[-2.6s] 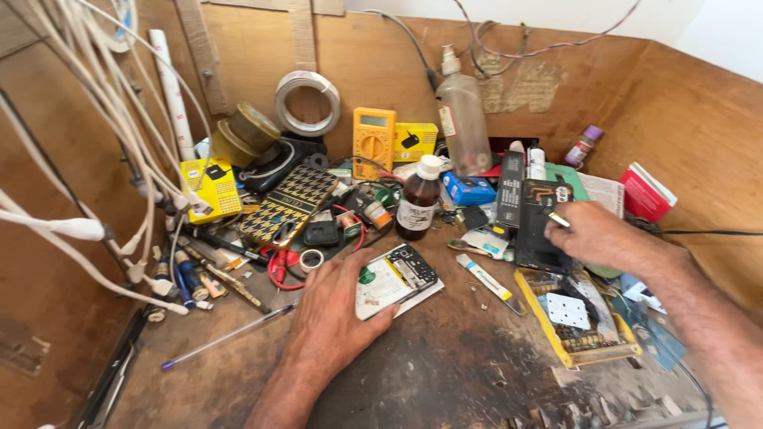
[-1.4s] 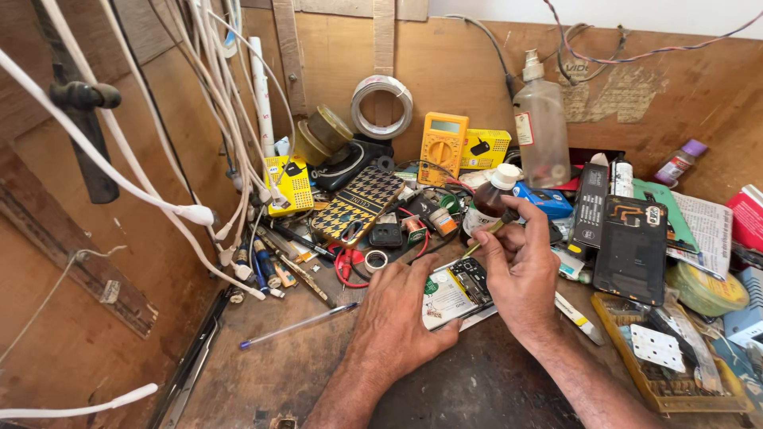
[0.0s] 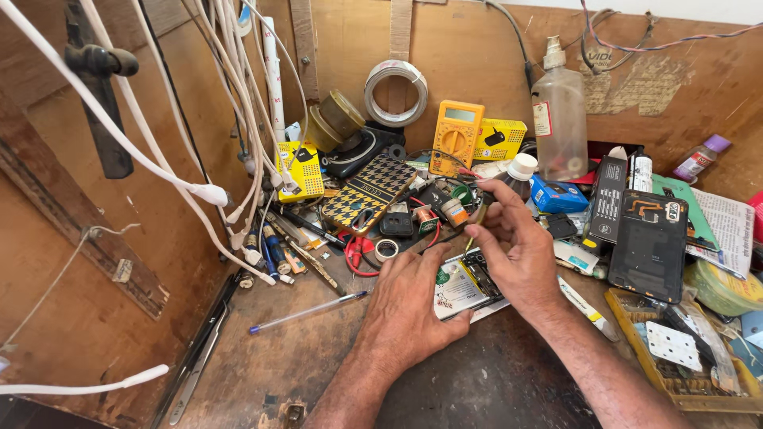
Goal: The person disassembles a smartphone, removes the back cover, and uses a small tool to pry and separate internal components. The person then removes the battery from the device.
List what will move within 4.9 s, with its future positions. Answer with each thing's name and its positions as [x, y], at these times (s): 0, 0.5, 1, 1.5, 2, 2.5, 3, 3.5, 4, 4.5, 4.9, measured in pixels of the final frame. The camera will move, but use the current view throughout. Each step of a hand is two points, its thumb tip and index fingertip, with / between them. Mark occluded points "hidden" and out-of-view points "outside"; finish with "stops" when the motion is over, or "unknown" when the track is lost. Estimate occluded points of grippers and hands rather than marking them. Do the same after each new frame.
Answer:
gold precision screwdriver: [479, 218] [479, 219] [475, 221] [477, 221] [474, 226] [477, 224] [474, 226] [483, 220] [525, 214] [680, 210] [702, 214]
right hand: [470, 230]/[481, 184] [472, 235]/[483, 184] [469, 233]/[478, 184] [469, 216]/[476, 179] [474, 224]/[477, 180] [471, 216]/[476, 177] [471, 222]/[480, 179] [482, 223]/[488, 179] [529, 216]/[548, 168] [683, 203]/[688, 199] [681, 219]/[695, 213]

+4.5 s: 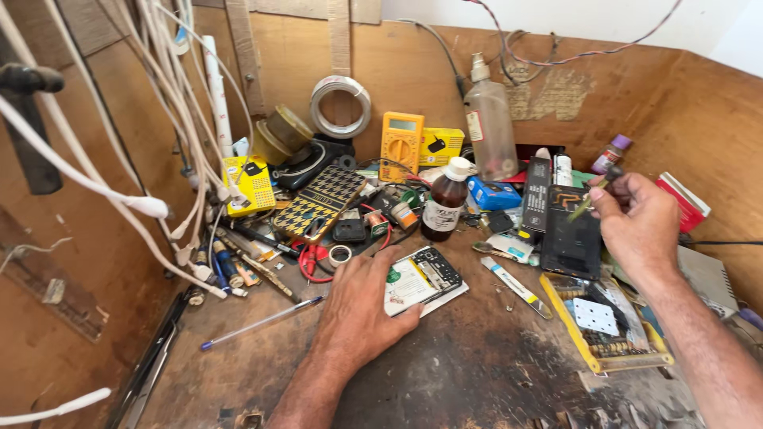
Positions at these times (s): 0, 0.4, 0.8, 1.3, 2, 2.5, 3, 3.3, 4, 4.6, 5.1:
gold precision screwdriver: [593, 197] [611, 198] [607, 199] [614, 196] [493, 220] [495, 230] [481, 241] [480, 241] [473, 241] [471, 242] [466, 247]
right hand: [594, 190]/[598, 186] [595, 204]/[605, 198] [587, 210]/[586, 208] [594, 202]/[596, 196] [481, 233]/[500, 190] [483, 236]/[516, 194] [471, 249]/[498, 203] [470, 249]/[497, 204] [465, 252]/[478, 203] [463, 255]/[472, 209] [461, 250]/[470, 206]

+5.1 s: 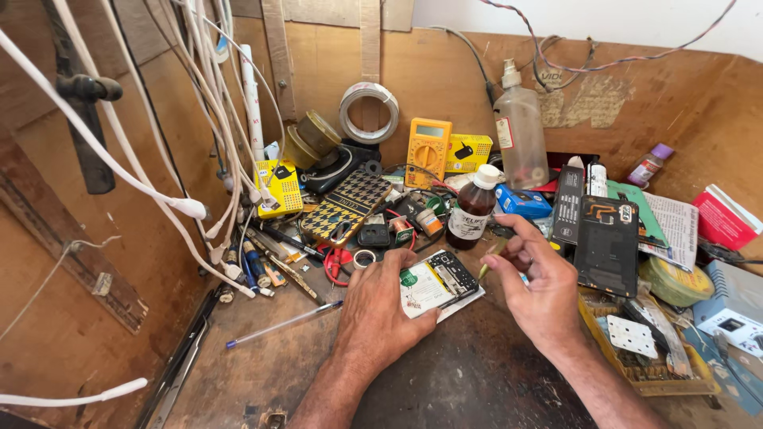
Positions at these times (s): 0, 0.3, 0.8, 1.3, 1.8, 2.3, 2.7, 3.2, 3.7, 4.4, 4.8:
gold precision screwdriver: [494, 256] [493, 251] [491, 249] [488, 250] [491, 248] [489, 250] [491, 251] [491, 248] [523, 234] [666, 217] [661, 219]
right hand: [489, 259]/[499, 215] [485, 250]/[497, 214] [494, 245]/[494, 211] [481, 251]/[491, 212] [494, 246]/[494, 206] [483, 250]/[493, 211] [489, 244]/[495, 205] [483, 257]/[499, 208] [519, 245]/[544, 189] [659, 216]/[659, 213] [650, 228]/[646, 222]

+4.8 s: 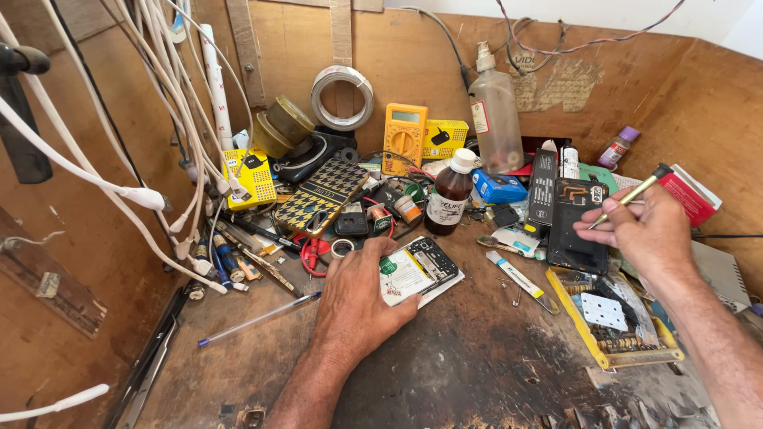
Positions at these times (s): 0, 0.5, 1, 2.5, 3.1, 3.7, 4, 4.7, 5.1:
gold precision screwdriver: [627, 198] [636, 191] [487, 217] [452, 213] [439, 211] [436, 212] [437, 212] [437, 211] [432, 216]
right hand: [617, 207]/[613, 202] [616, 190]/[616, 186] [473, 228]/[509, 177] [445, 219]/[465, 178] [427, 221]/[438, 178] [438, 213]/[441, 175] [440, 208]/[443, 172] [438, 205]/[439, 169] [426, 212]/[433, 175]

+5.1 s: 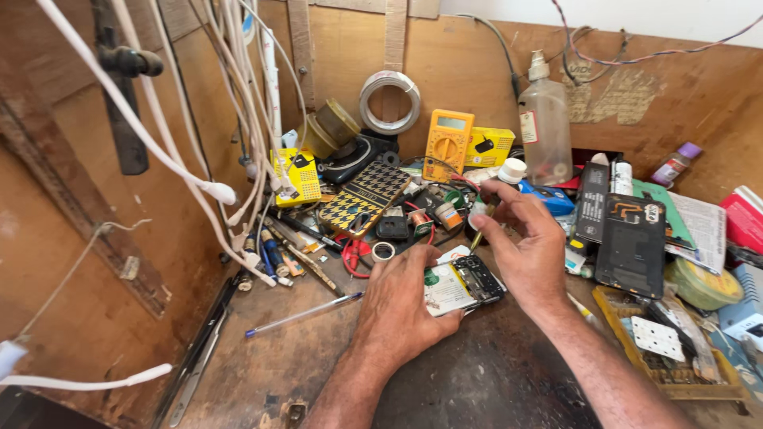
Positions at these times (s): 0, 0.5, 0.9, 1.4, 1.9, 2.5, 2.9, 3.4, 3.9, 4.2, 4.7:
gold precision screwdriver: [483, 226] [487, 223] [490, 220] [516, 214] [678, 207] [700, 216] [706, 219] [704, 218] [738, 211] [630, 215] [541, 232]
right hand: [477, 222]/[487, 185] [494, 212]/[493, 185] [493, 212]/[498, 173] [516, 217]/[536, 169] [682, 193]/[676, 197] [675, 221]/[666, 227] [683, 220]/[680, 228] [674, 225]/[678, 229] [701, 216]/[701, 216] [598, 233]/[594, 218] [527, 240]/[568, 196]

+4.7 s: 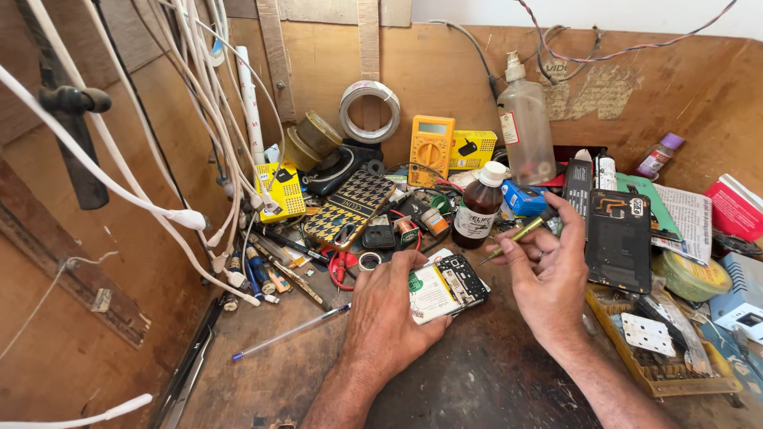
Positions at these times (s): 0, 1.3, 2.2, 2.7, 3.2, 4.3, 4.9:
gold precision screwdriver: [520, 234] [485, 241] [516, 228] [514, 248] [500, 254] [515, 253] [498, 229]
right hand: [507, 242]/[543, 196] [469, 249]/[493, 202] [522, 228]/[544, 185] [518, 249]/[535, 209] [495, 258]/[514, 220] [519, 247]/[530, 212] [494, 231]/[515, 190]

